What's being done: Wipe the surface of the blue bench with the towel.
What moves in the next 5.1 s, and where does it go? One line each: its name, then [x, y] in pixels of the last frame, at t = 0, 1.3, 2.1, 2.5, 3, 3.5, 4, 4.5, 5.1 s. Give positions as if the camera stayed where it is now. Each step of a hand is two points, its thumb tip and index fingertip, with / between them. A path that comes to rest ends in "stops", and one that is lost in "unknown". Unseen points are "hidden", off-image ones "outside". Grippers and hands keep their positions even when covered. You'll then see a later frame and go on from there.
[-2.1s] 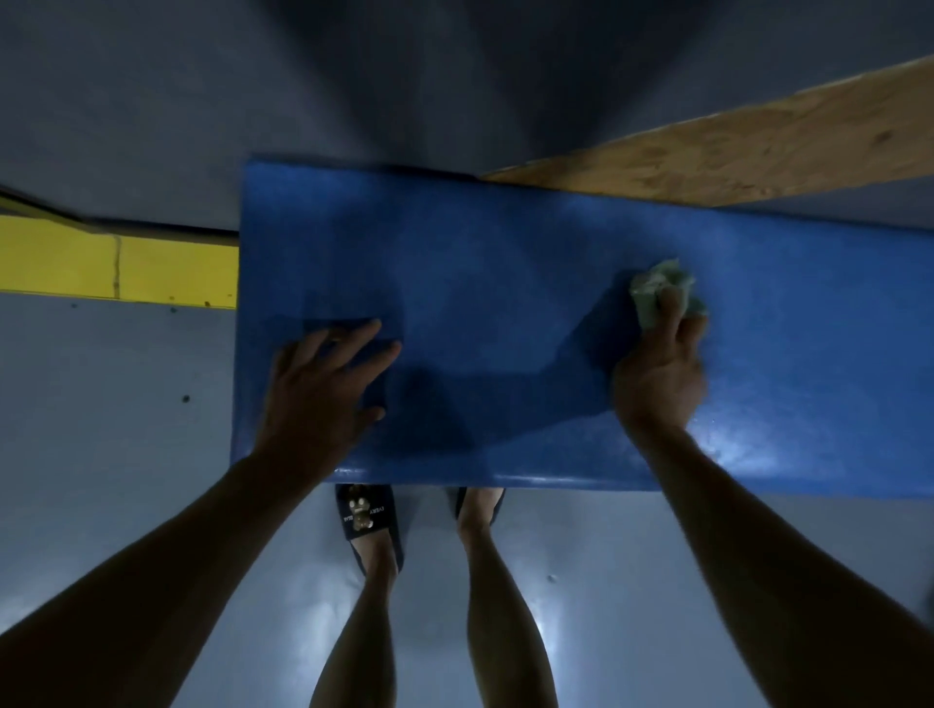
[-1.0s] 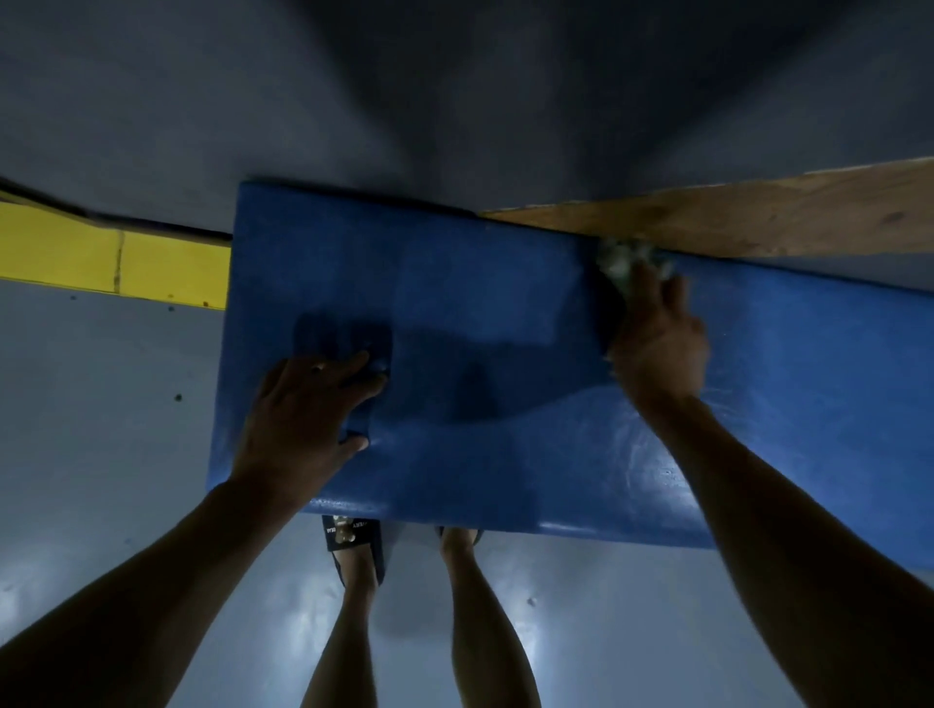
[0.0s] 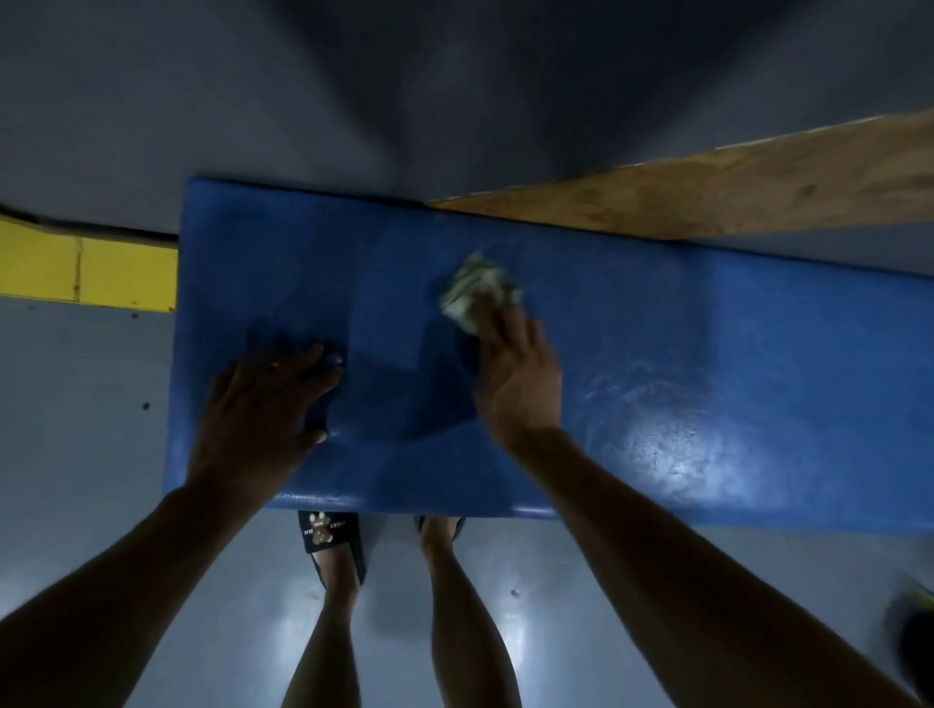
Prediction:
light green towel: [479, 292] [454, 306] [206, 202] [406, 227] [217, 214] [194, 279] [159, 385] [146, 487] [146, 504]
left hand: [313, 445]/[327, 369] [315, 444]/[329, 374] [191, 383]/[185, 326] [184, 384]/[182, 320] [186, 385]/[187, 322] [151, 388]/[163, 338] [113, 439]/[130, 432] [77, 451]/[104, 435] [67, 466]/[98, 442]
right hand: [485, 350]/[488, 296] [465, 362]/[465, 308] [223, 249]/[220, 207] [418, 284]/[417, 216] [233, 250]/[193, 200] [220, 312]/[161, 289] [201, 386]/[140, 384] [187, 512]/[137, 499] [202, 539]/[155, 524]

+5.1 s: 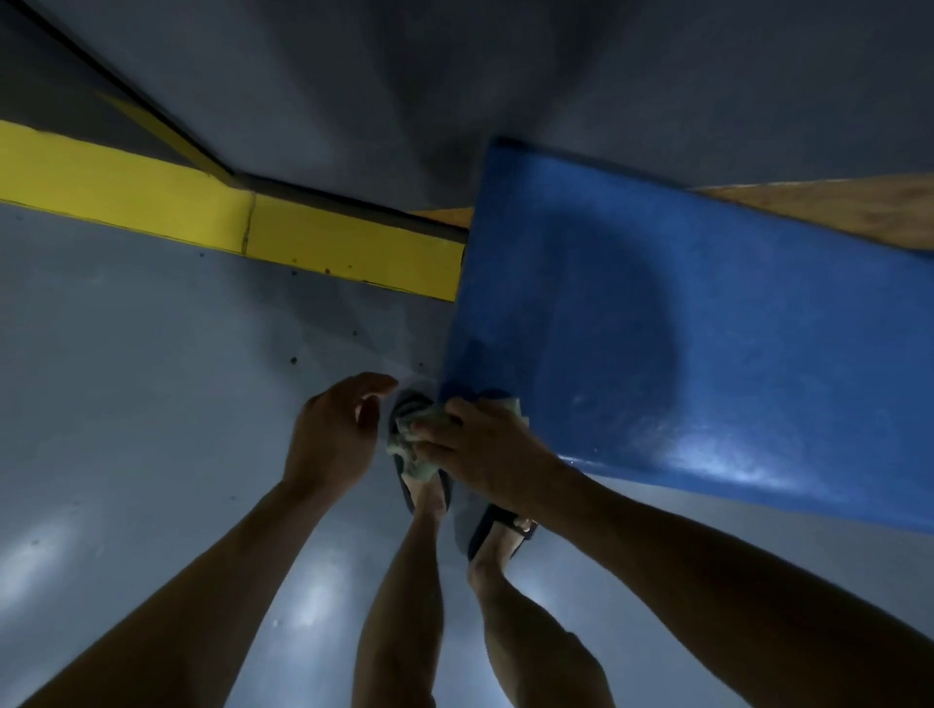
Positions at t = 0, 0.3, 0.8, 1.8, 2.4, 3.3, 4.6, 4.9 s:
light green towel: [420, 442] [513, 463] [704, 421] [514, 336] [674, 217] [503, 209] [415, 426] [499, 454]
left hand: [369, 398]/[391, 379] [405, 404]/[421, 384] [439, 422]/[447, 388] [469, 376]/[462, 299] [474, 368]/[463, 293] [476, 366]/[465, 294] [392, 417]/[409, 395] [478, 426]/[493, 405]
right hand: [473, 480]/[429, 462] [569, 500]/[518, 474] [729, 463]/[729, 423] [551, 364]/[527, 336] [680, 252]/[680, 224] [518, 254]/[504, 223] [448, 442]/[418, 428] [535, 463]/[509, 449]

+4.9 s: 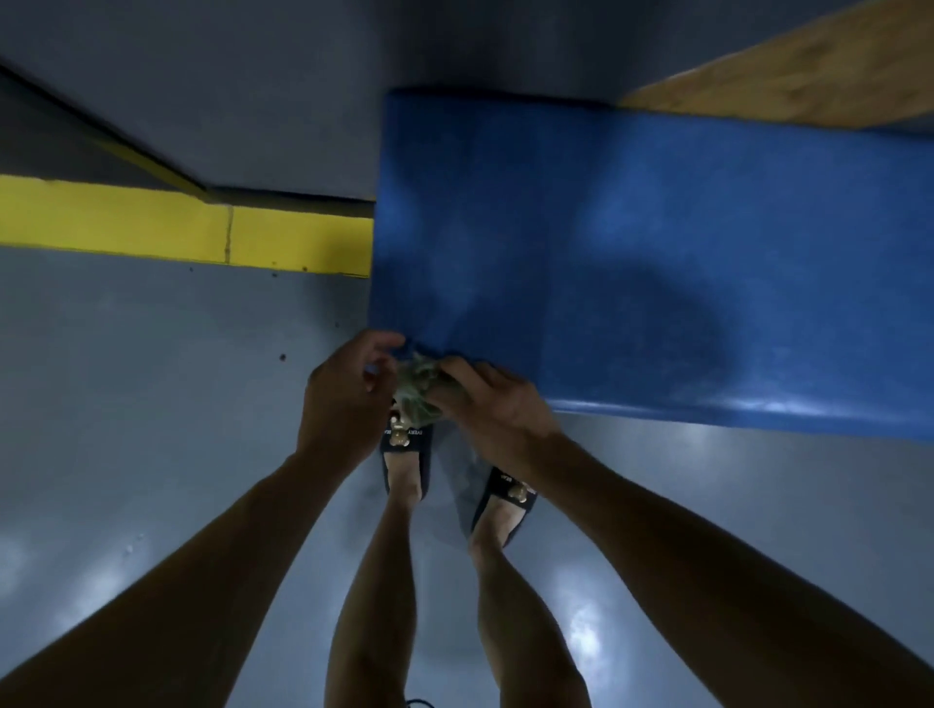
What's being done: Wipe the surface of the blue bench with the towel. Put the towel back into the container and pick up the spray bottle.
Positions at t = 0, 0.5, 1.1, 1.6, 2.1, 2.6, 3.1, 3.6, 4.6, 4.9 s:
light green towel: [419, 391] [727, 338] [664, 343] outside outside hidden hidden hidden outside outside
left hand: [388, 362]/[402, 340] [466, 364]/[480, 344] [462, 364]/[482, 345] [824, 243]/[875, 196] unknown
right hand: [456, 397]/[430, 386] [725, 379]/[741, 346] [694, 389]/[688, 357] outside unknown

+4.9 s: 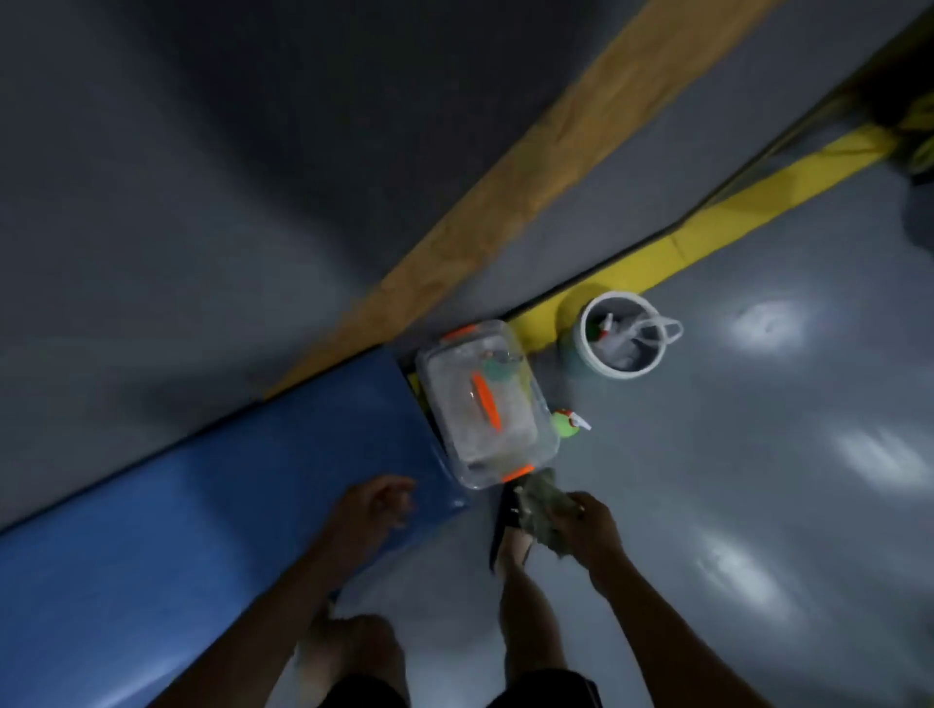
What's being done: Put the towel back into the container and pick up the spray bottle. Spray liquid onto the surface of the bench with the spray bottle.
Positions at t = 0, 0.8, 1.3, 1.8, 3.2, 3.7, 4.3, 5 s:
light green towel: [544, 509] [502, 447] stops
teal spray bottle with grey trigger head: [501, 365] [501, 365] [494, 384] [472, 455] [463, 530] [549, 516] [517, 472] [478, 429]
left hand: [401, 503]/[412, 493] [463, 444]/[473, 439] [449, 444]/[456, 437] [461, 430]/[456, 422] [389, 506]/[398, 521] [395, 580]/[412, 575] [379, 583]/[397, 578] [358, 586]/[376, 579]
right hand: [551, 517]/[553, 515] [511, 389]/[527, 363] [499, 374]/[511, 377] [467, 440]/[467, 439] [439, 526]/[425, 532] [516, 515]/[493, 514] [472, 469]/[474, 467] [426, 431]/[420, 429]

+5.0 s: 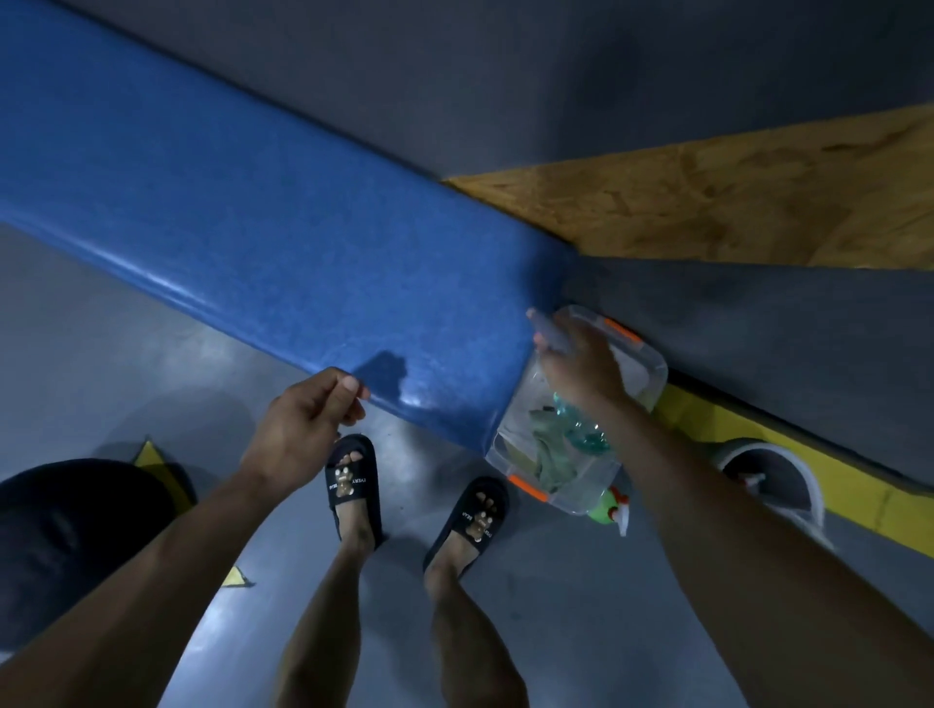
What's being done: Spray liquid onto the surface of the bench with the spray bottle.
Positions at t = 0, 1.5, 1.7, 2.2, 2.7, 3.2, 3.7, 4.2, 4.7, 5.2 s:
teal spray bottle with grey trigger head: [576, 401] [412, 373] [346, 437] [371, 361] [370, 335] [357, 286] [317, 296] [246, 226] [161, 240] [125, 212]
left hand: [349, 375]/[364, 395] [163, 315]/[194, 339] [132, 317]/[166, 341] [111, 306]/[151, 330] [153, 278]/[179, 293] [116, 269]/[147, 283] [65, 246]/[99, 264] outside/[4, 250] outside outside
right hand: [540, 343]/[537, 336] [394, 324]/[386, 317] [327, 404]/[314, 377] [359, 321]/[337, 286] [343, 307]/[326, 289] [336, 250]/[323, 229] [286, 274]/[271, 265] [229, 186]/[207, 167] [135, 212]/[125, 204] [113, 177]/[102, 168]

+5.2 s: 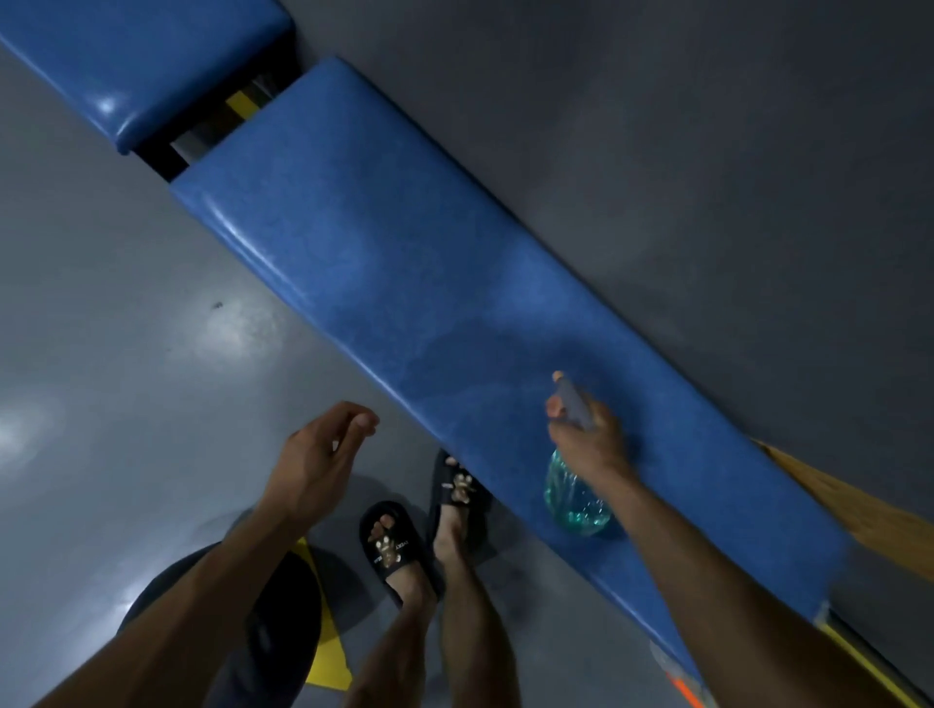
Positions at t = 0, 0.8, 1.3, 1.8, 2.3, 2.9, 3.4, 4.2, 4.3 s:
teal spray bottle with grey trigger head: [576, 474] [490, 447] [562, 331] [377, 401] [420, 261] [303, 295] [365, 159] [159, 161] [127, 158]
left hand: [364, 416]/[374, 427] [340, 330]/[351, 345] [311, 310]/[326, 325] [202, 269]/[228, 296] [124, 226]/[151, 250] [95, 177]/[123, 200] [114, 109]/[144, 145] outside outside
right hand: [556, 423]/[551, 414] [458, 406]/[463, 410] [538, 283]/[541, 293] [357, 357]/[356, 358] [412, 210]/[404, 206] [287, 258]/[284, 255] [349, 123]/[344, 121] [147, 141]/[131, 129] [121, 141]/[94, 121]

